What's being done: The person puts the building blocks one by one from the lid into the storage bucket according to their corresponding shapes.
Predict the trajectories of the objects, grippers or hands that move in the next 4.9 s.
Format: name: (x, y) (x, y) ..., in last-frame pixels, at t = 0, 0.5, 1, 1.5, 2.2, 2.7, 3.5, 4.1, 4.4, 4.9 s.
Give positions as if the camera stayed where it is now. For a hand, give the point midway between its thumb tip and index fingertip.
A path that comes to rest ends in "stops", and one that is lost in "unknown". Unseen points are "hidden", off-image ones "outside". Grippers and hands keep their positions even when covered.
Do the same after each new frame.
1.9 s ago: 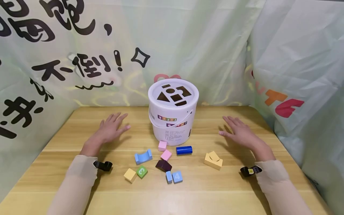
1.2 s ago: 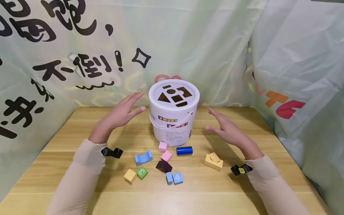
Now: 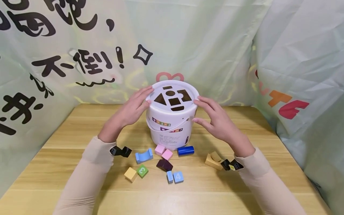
yellow half-cylinder block: (216, 156) (216, 156) (216, 156) (216, 156) (216, 156) (216, 158) (214, 153) (213, 151) (212, 151) (206, 152)
right hand: (197, 111) (198, 115) (201, 118) (210, 138) (219, 158) (219, 159) (221, 163) (221, 160) (221, 161) (218, 167)

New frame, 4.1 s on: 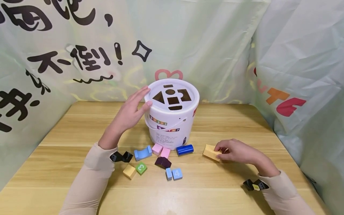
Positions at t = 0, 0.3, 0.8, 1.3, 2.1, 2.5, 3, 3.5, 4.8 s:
yellow arch block: (211, 155) (211, 157) (211, 160) (211, 160) (213, 153) (214, 138) (216, 112) (199, 89) (183, 93)
yellow half-cylinder block: (211, 148) (211, 148) (204, 150) stops
right hand: (220, 157) (219, 157) (216, 164) (209, 164) (212, 152) (212, 137) (215, 112) (199, 89) (182, 94)

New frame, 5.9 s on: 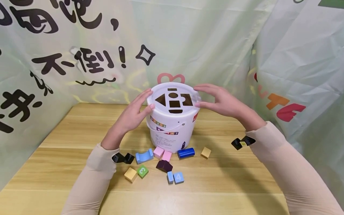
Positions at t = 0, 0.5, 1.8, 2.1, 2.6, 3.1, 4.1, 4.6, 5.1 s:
yellow half-cylinder block: (206, 152) (206, 152) (206, 152) (206, 152) (207, 155) (211, 154) (211, 150) (210, 149) (215, 136)
right hand: (198, 98) (212, 112) (209, 157) (209, 158) (209, 158) (211, 157) (214, 151) (212, 150) (216, 139)

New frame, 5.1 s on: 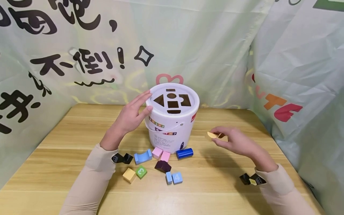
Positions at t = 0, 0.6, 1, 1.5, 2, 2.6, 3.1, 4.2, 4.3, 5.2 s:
yellow half-cylinder block: (213, 136) (211, 114) (194, 104) (180, 105) hidden hidden hidden hidden hidden hidden
right hand: (214, 139) (216, 117) (199, 107) (184, 106) (178, 111) (195, 108) (199, 132) (191, 152) (191, 153) (194, 152)

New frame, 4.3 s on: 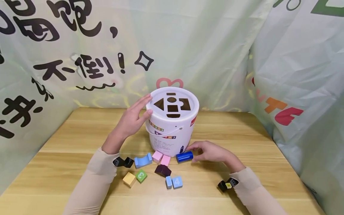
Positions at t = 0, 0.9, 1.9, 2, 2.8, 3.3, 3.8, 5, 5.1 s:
dark blue cylinder block: (184, 156) (186, 155) (197, 132) (197, 128) (190, 106) (181, 94) (174, 92) hidden hidden
right hand: (191, 157) (194, 156) (203, 128) (203, 124) (194, 98) (183, 86) (175, 85) (174, 96) (176, 96)

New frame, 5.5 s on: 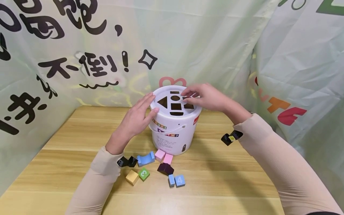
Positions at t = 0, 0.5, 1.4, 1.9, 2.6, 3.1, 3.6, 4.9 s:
light blue number 4 block: (180, 180) (180, 180) (180, 180) (180, 180) (180, 180) (180, 180) (180, 180) (187, 157)
right hand: (186, 99) (195, 106) (204, 128) (195, 154) (185, 174) (183, 180) (183, 183) (190, 158)

